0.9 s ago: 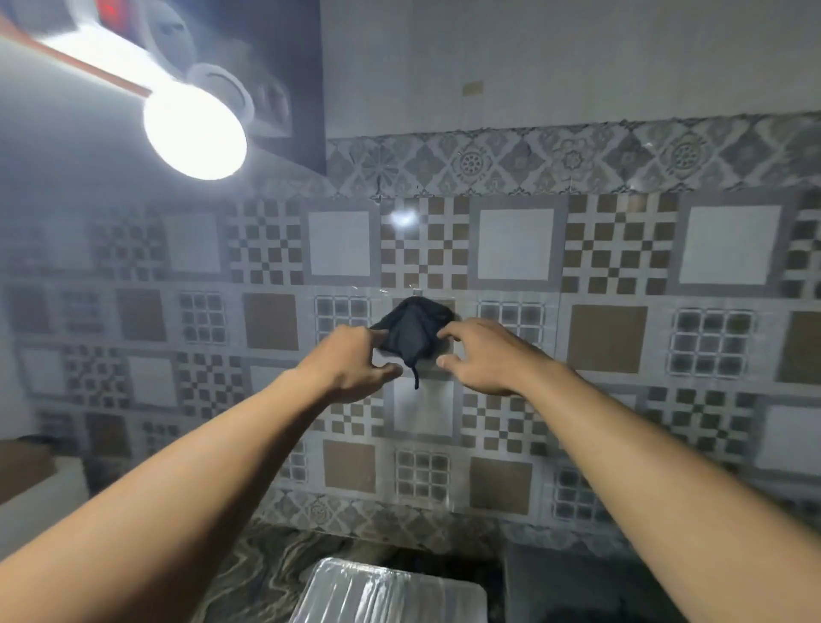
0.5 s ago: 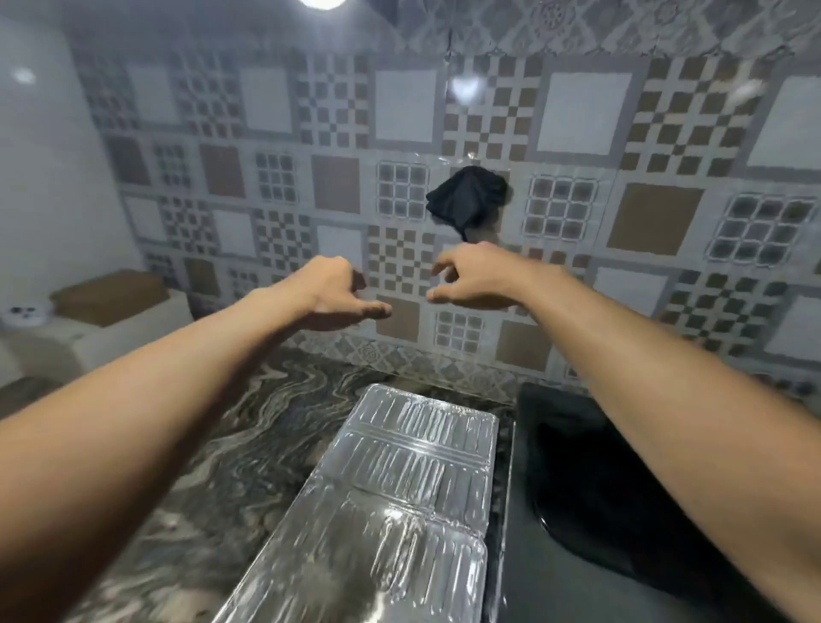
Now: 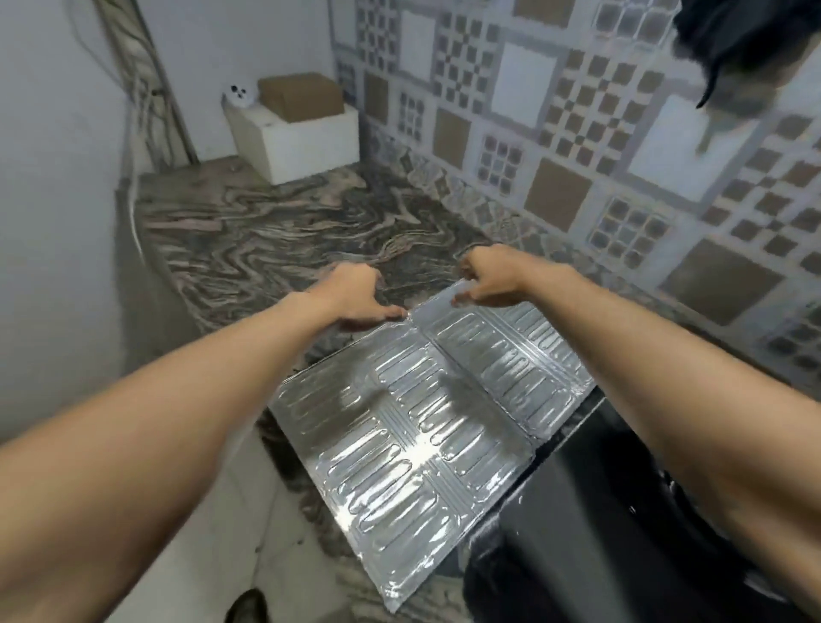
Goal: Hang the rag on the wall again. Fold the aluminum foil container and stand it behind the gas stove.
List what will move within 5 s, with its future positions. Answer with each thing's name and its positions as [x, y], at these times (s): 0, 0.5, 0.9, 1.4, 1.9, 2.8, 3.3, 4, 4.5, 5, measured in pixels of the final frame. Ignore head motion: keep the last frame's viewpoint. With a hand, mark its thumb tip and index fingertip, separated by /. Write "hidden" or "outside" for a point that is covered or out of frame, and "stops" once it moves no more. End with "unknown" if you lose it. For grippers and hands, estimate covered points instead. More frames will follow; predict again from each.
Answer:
folding aluminum foil splash guard: [455, 392] [457, 396] [457, 395] [464, 339] [529, 236] [515, 228] [504, 225] [539, 199] [647, 225] [780, 264]
left hand: [410, 313]/[375, 296] [377, 386]/[343, 346] [352, 367]/[342, 344] [356, 254]/[372, 245] [431, 138]/[458, 131] [474, 125]/[484, 123] [509, 132]/[417, 126] [495, 125]/[468, 109] [563, 166]/[612, 140] [657, 202]/[755, 178]
right hand: [448, 301]/[473, 290] [430, 358]/[402, 323] [421, 343]/[410, 301] [445, 256]/[442, 227] [563, 158]/[564, 160] [559, 158]/[550, 150] [557, 161]/[531, 143] [628, 160]/[587, 124] [745, 200]/[720, 154] outside

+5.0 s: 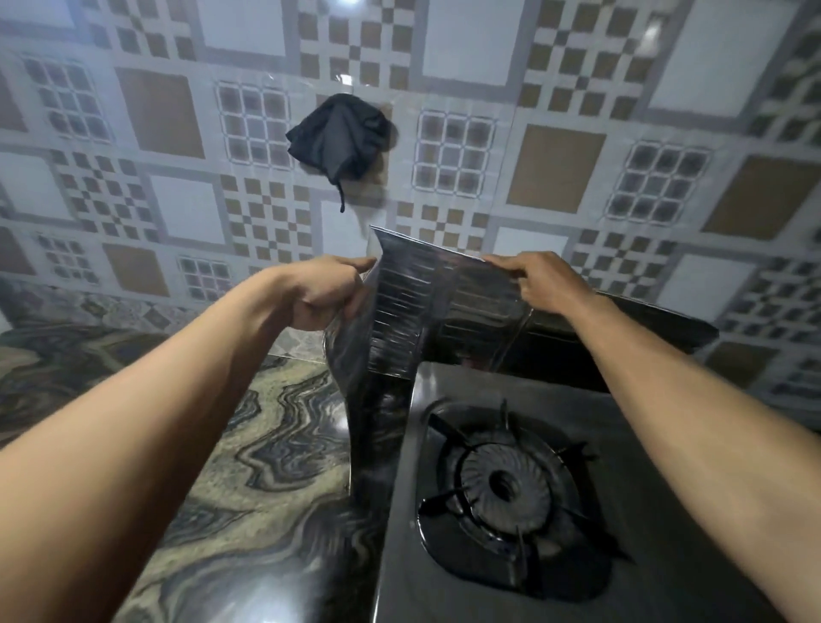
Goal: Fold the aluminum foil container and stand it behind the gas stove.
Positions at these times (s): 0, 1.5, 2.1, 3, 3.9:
folding aluminum foil splash guard: [443, 308] [528, 323] [529, 314] [512, 318] [538, 320]
left hand: [341, 310]/[394, 267] [427, 348]/[428, 271] [413, 337]/[413, 274] [446, 316]/[423, 271] [509, 319]/[506, 258]
right hand: [513, 283]/[483, 253] [532, 295]/[514, 253] [418, 308]/[420, 256] [510, 315]/[493, 279] [582, 322]/[576, 289]

